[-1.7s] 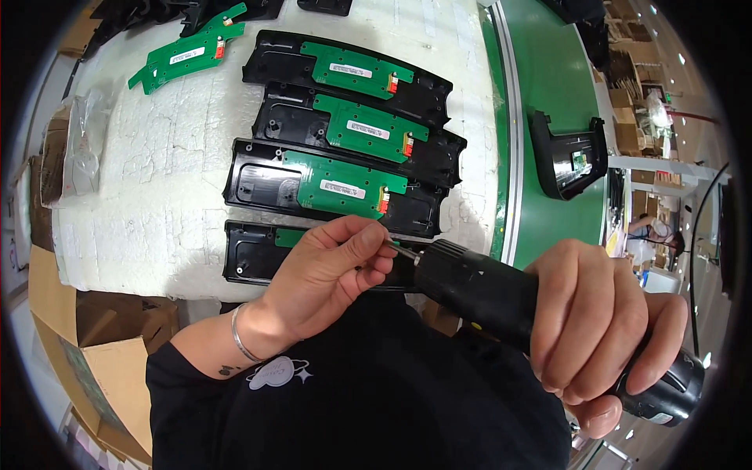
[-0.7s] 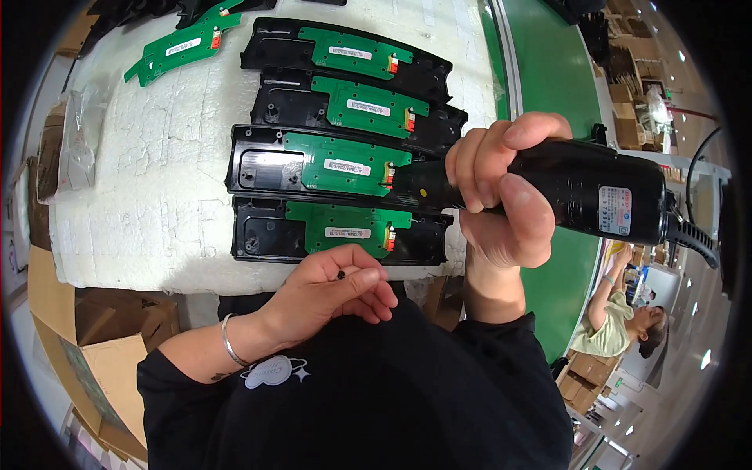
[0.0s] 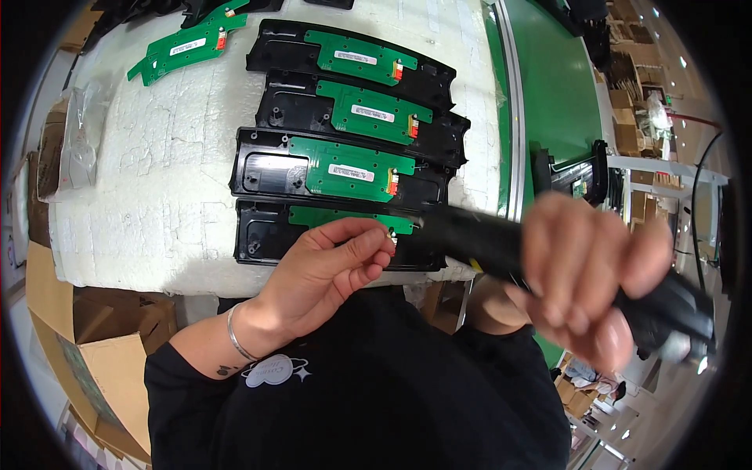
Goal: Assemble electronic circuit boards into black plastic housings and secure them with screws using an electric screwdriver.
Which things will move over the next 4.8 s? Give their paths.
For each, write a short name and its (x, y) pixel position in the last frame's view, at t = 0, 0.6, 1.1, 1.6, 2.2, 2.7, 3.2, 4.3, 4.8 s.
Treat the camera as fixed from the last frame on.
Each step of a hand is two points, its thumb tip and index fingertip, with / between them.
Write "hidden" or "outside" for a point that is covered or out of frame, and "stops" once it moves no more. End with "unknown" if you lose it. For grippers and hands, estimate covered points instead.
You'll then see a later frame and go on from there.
black electric screwdriver: (558, 270) (567, 282) (555, 164) (555, 164) (553, 317) (485, 189) (453, 190) (477, 313) (419, 268)
handful of small black screws: (340, 256) (354, 255) (365, 255) (348, 242) (346, 265) (345, 285) hidden hidden (316, 262)
left hand: (367, 233)/(383, 229) (395, 227)/(420, 226) (394, 244)/(409, 253) (383, 239)/(398, 228) (369, 231)/(393, 231) (351, 253)/(375, 265) (318, 250)/(330, 237) (307, 241)/(323, 232) (305, 225)/(350, 223)
right hand: (594, 333)/(629, 276) (593, 343)/(630, 292) (531, 145)/(540, 114) (550, 165)/(564, 125) (579, 419)/(633, 371) (427, 191)/(432, 112) (367, 205)/(393, 143) (532, 444)/(620, 393) (440, 363)/(517, 247)

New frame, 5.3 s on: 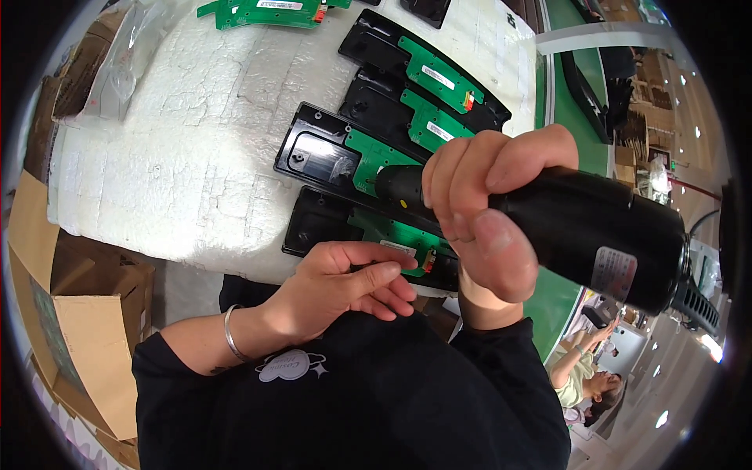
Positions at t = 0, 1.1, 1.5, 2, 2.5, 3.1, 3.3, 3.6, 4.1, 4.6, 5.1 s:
black electric screwdriver: (541, 221) (574, 299) (585, 257) (556, 170) (585, 238) (590, 221) (563, 152) (557, 126) (603, 196) (589, 264) (518, 95)
handful of small black screws: (356, 269) (381, 254) (391, 248) (356, 241) (372, 246) (391, 252) (379, 258) (367, 238) hidden hidden hidden
left hand: (391, 261)/(409, 267) (391, 220)/(410, 217) (396, 208)/(425, 213) (391, 241)/(407, 238) (380, 218)/(397, 210) (397, 201)/(432, 212) (394, 222)/(419, 228) (401, 237)/(409, 248) (373, 201)/(390, 196) (376, 199)/(416, 201) (373, 232)/(393, 239)
right hand: (480, 217)/(506, 161) (621, 380)/(651, 336) (604, 301)/(646, 248) (529, 159)/(535, 109) (612, 293)/(657, 230) (597, 234)/(626, 162) (550, 140)/(546, 82) (524, 114)/(523, 81) (614, 218)/(637, 155) (607, 375)/(676, 273) (462, 79)/(463, 27)

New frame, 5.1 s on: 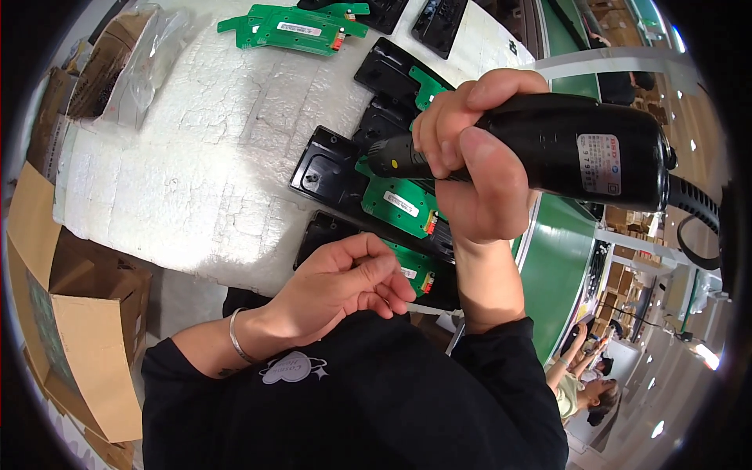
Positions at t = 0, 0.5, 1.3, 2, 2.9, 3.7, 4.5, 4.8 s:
black electric screwdriver: (523, 147) (537, 149) (530, 355) (514, 323) (524, 380) (512, 383) (500, 348) (492, 355)
handful of small black screws: hidden hidden (381, 313) hidden hidden hidden (346, 314) (337, 312)
left hand: (384, 255)/(401, 261) (385, 260)/(395, 253) (393, 283)/(414, 293) (374, 297)/(391, 297) (386, 313)/(390, 315) (385, 292)/(392, 302) (374, 318)/(382, 317) (365, 312)/(376, 308)
right hand: (477, 131)/(481, 81) (496, 145)/(512, 86) (545, 400)/(582, 360) (495, 331)/(518, 290) (530, 444)/(572, 416) (527, 451)/(565, 423) (485, 360)/(514, 321) (456, 366)/(491, 335)

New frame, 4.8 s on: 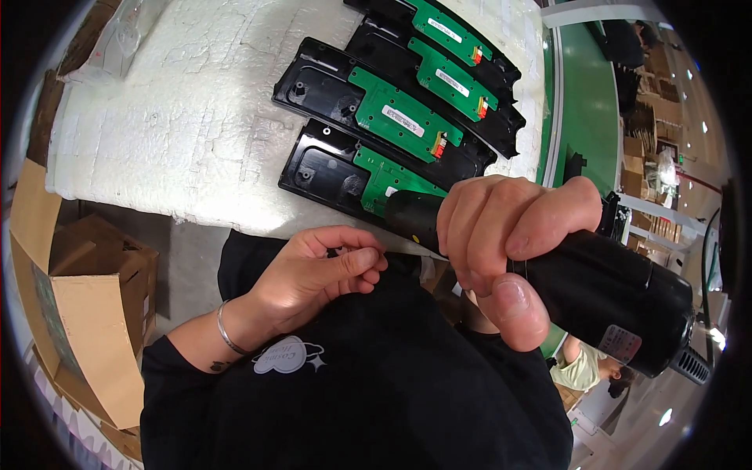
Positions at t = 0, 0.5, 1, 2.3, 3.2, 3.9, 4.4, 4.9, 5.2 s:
black electric screwdriver: (543, 270) (552, 331) (565, 202) (581, 313) (577, 196) (584, 285) (558, 324) (559, 276) (549, 281)
handful of small black screws: (333, 251) hidden hidden (349, 225) hidden hidden hidden hidden (362, 259)
left hand: (365, 250)/(380, 247) (366, 229)/(384, 233) (367, 223)/(396, 225) (384, 217)/(397, 208) (395, 246)/(414, 246) (391, 223)/(402, 228) (396, 210)/(414, 223) (407, 264)/(425, 267) (408, 269)/(412, 269)
right hand: (491, 292)/(539, 237) (569, 442)/(627, 394) (559, 215)/(585, 107) (608, 422)/(658, 371) (573, 194)/(580, 139) (615, 372)/(661, 316) (576, 419)/(624, 376) (556, 310)/(589, 256) (521, 304)/(562, 261)

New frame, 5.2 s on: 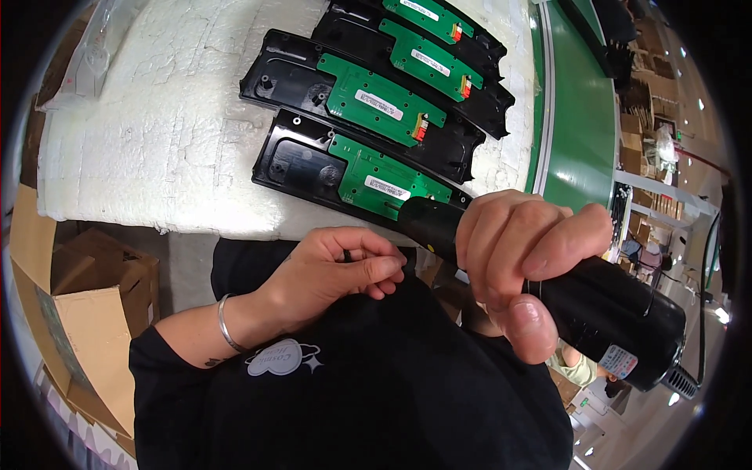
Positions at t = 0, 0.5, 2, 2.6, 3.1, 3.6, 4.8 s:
black electric screwdriver: (543, 280) (577, 328) (590, 248) (591, 315) (589, 309) (590, 287) (597, 296)
handful of small black screws: (347, 255) hidden (371, 242) hidden hidden hidden (376, 234)
left hand: (395, 263)/(401, 263) (387, 231)/(399, 233) (410, 242)/(420, 245) (417, 231)/(431, 225) (421, 227)/(435, 224) (428, 237)/(446, 238) (417, 234)/(424, 242)
right hand: (510, 306)/(558, 256) (583, 425)/(637, 379) (603, 285)/(626, 233) (611, 395)/(650, 355) (620, 393)/(656, 352) (611, 359)/(650, 312) (621, 379)/(665, 333)

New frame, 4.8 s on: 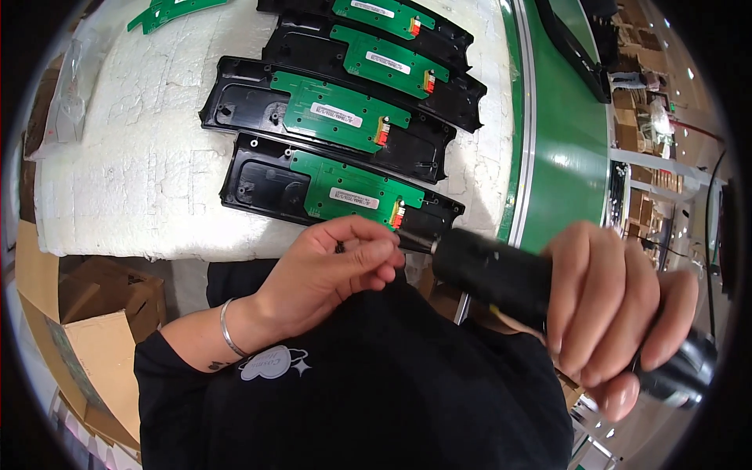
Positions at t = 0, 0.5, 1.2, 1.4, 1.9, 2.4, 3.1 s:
black electric screwdriver: (566, 305) (545, 311) (526, 283) (525, 288) (543, 330) (571, 246) (567, 226)
handful of small black screws: (341, 247) (341, 257) (342, 270) (337, 265) (354, 259) (371, 254) (372, 253)
left hand: (382, 243)/(392, 249) (390, 245)/(416, 252) (381, 273)/(392, 274) (378, 263)/(389, 262) (379, 238)/(399, 244) (386, 221)/(412, 225) (379, 215)/(409, 219)
right hand: (596, 401)/(652, 350) (560, 392)/(613, 338) (510, 306)/(546, 254) (503, 309)/(537, 257) (559, 417)/(609, 375) (581, 260)/(604, 204) (564, 235)/(574, 191)

